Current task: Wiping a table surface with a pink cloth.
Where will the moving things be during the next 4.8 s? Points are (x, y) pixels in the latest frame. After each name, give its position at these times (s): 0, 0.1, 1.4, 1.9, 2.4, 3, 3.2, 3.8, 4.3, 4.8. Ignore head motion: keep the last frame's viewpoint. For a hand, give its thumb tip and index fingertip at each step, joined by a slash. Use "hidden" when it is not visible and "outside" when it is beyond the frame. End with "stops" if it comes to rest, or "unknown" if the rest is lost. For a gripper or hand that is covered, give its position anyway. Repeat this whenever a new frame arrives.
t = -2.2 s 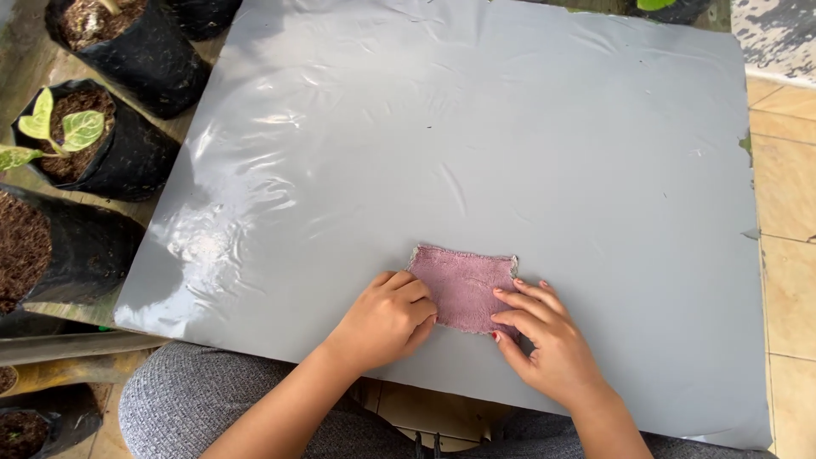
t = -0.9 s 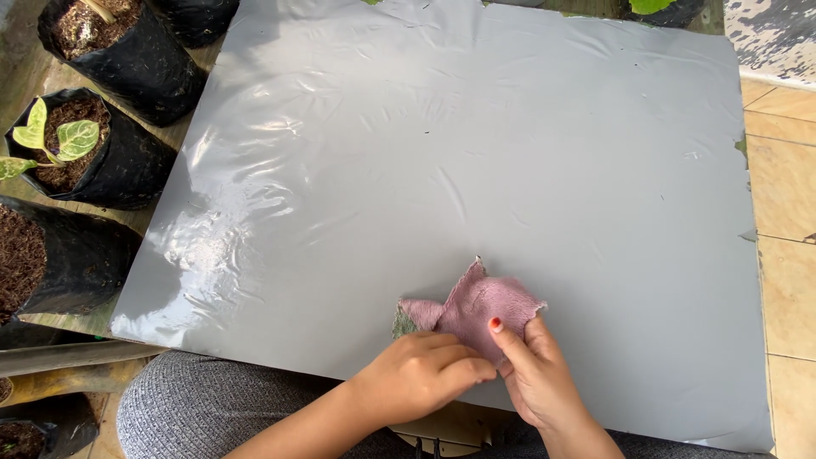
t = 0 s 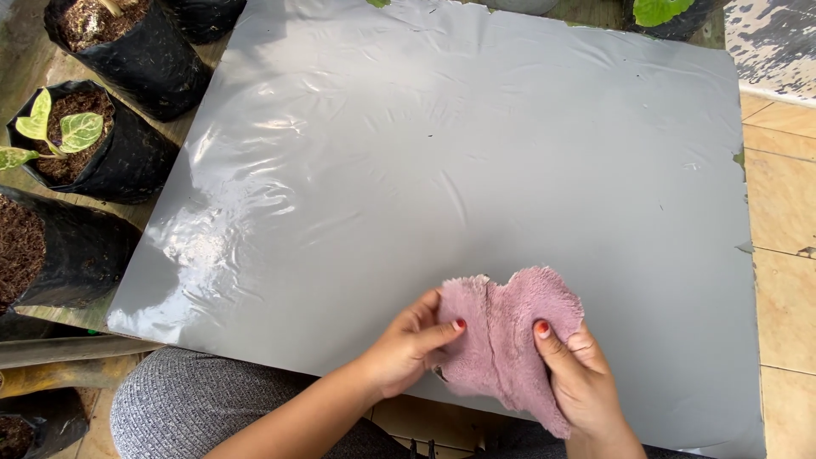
pink cloth: (505, 338) (493, 325) (467, 280) (385, 346) (249, 239) (259, 185) (283, 222) (331, 255) (316, 127) (311, 73)
left hand: (460, 321)/(470, 293) (438, 304)/(432, 266) (466, 297)/(457, 250) (384, 365)/(366, 315) (256, 252)/(230, 213) (260, 198)/(239, 162) (287, 239)/(268, 199) (336, 274)/(317, 228) (316, 136)/(300, 100) (311, 80)/(295, 49)
right hand: (542, 326)/(530, 297) (547, 311)/(539, 283) (480, 287)/(485, 247) (405, 362)/(396, 313) (262, 246)/(247, 207) (263, 193)/(260, 157) (295, 234)/(287, 193) (346, 273)/(334, 227) (326, 136)/(319, 99) (320, 78)/(315, 45)

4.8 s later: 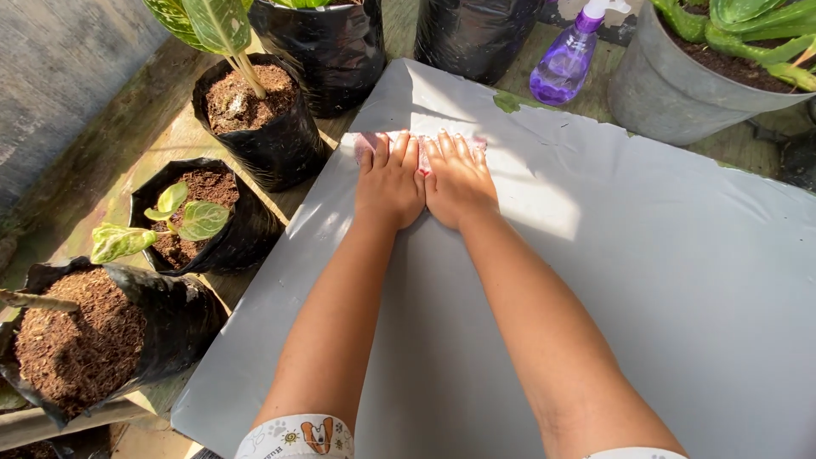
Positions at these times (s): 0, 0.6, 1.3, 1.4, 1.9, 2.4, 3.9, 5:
pink cloth: (422, 163) (422, 122) (423, 91) (425, 90) (436, 122) (471, 215) (536, 238) (548, 143)
left hand: (421, 171)/(411, 138) (420, 132)/(412, 96) (421, 99)/(414, 68) (423, 98)/(417, 66) (435, 131)/(429, 97) (467, 223)/(463, 186) (534, 244)/(533, 204) (542, 149)/(542, 115)
right hand: (431, 172)/(432, 137) (427, 130)/(431, 100) (428, 98)/(431, 69) (429, 96)/(431, 68) (440, 132)/(445, 101) (479, 230)/(482, 200) (546, 251)/(552, 218) (557, 152)/(563, 121)

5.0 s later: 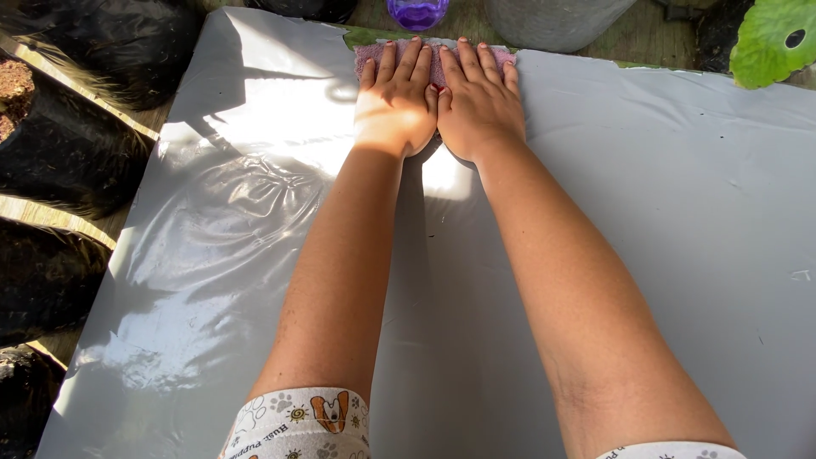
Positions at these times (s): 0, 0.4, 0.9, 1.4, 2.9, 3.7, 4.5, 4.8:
pink cloth: (436, 79) (434, 86) (457, 151) (498, 257) (558, 129) (557, 140) (581, 296) (621, 325)
left hand: (431, 87)/(423, 44) (431, 95)/(419, 52) (458, 161)/(445, 112) (492, 270)/(486, 215) (553, 138)/(551, 95) (555, 148)/(548, 101) (573, 305)/(573, 248) (614, 336)/(615, 275)
right hand: (445, 88)/(447, 47) (444, 96)/(443, 54) (465, 166)/(470, 119) (513, 283)/(517, 229) (573, 141)/(579, 100) (568, 152)/(577, 107) (594, 320)/(605, 266) (636, 349)/(645, 294)

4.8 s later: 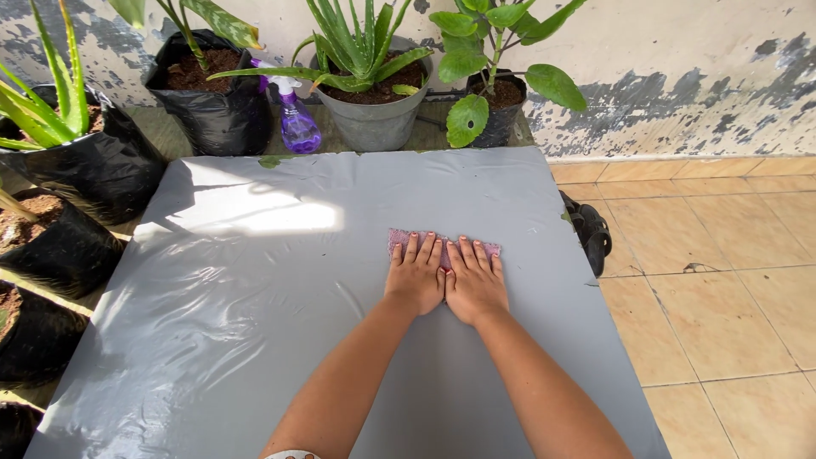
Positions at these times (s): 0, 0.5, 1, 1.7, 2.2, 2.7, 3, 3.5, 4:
pink cloth: (445, 264) (476, 245) (487, 213) (497, 166) (498, 171) (502, 212) (507, 242) (500, 297) (458, 290)
left hand: (442, 270)/(437, 240) (473, 250)/(469, 223) (485, 216)/(481, 192) (496, 167)/(491, 147) (497, 172)/(491, 152) (501, 217)/(495, 193) (504, 248)/(500, 221) (496, 308)/(493, 274) (455, 301)/(451, 268)
right hand: (451, 271)/(451, 244) (480, 251)/(484, 226) (493, 215)/(496, 193) (501, 169)/(505, 147) (502, 173)/(505, 151) (507, 217)/(508, 192) (513, 249)/(513, 220) (507, 308)/(508, 275) (465, 297)/(464, 265)

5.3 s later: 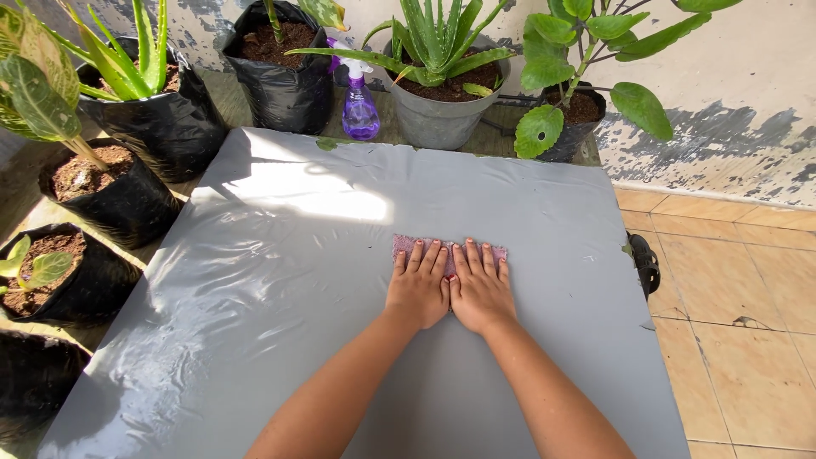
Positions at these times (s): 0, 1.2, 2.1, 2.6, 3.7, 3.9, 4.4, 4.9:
pink cloth: (449, 270) (359, 239) (320, 256) (269, 290) (234, 215) (234, 230) (245, 303) (272, 370)
left hand: (447, 279)/(442, 249) (356, 249)/(352, 221) (317, 267)/(311, 238) (265, 305)/(259, 269) (232, 220)/(222, 198) (232, 236)/(222, 211) (243, 315)/(233, 282) (268, 388)/(259, 342)
right hand: (456, 278)/(458, 247) (362, 244)/(364, 217) (324, 261)/(326, 230) (274, 299)/(273, 262) (233, 215)/(233, 189) (235, 233)/(233, 205) (250, 309)/(246, 274) (281, 381)/(277, 336)

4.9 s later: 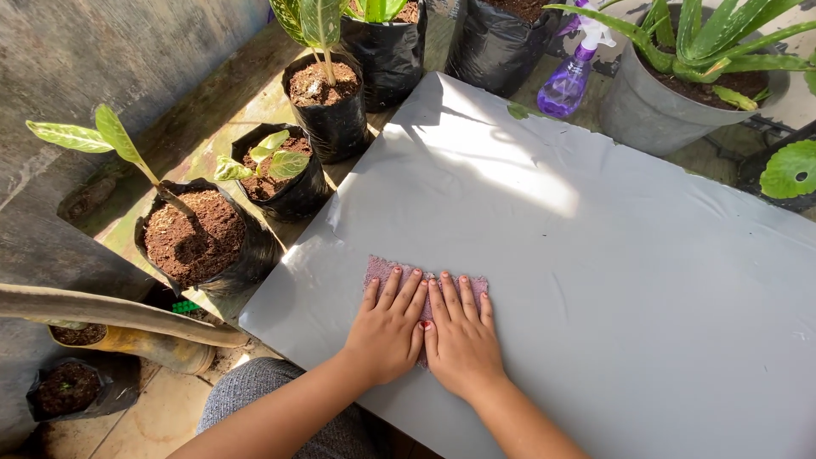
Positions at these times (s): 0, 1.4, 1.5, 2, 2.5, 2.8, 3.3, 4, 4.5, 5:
pink cloth: (426, 312) (517, 275) (526, 297) (558, 388) (596, 333) (616, 294) (624, 282) (661, 417) (717, 407) (759, 349)
left hand: (420, 326)/(421, 282) (512, 287)/(514, 249) (522, 309)/(523, 269) (553, 405)/(557, 356) (589, 346)/(596, 304) (614, 301)/(616, 267) (622, 289)/(624, 256) (654, 429)/(666, 386) (713, 419)/(724, 377) (765, 357)/(767, 319)
right hand: (431, 325)/(437, 282) (522, 286)/(526, 253) (531, 311)/(536, 275) (565, 406)/(576, 362) (599, 347)/(611, 311) (621, 304)/(632, 272) (635, 292)/(641, 262) (662, 435)/(681, 397) (727, 423)/(743, 389) (770, 359)/(784, 327)

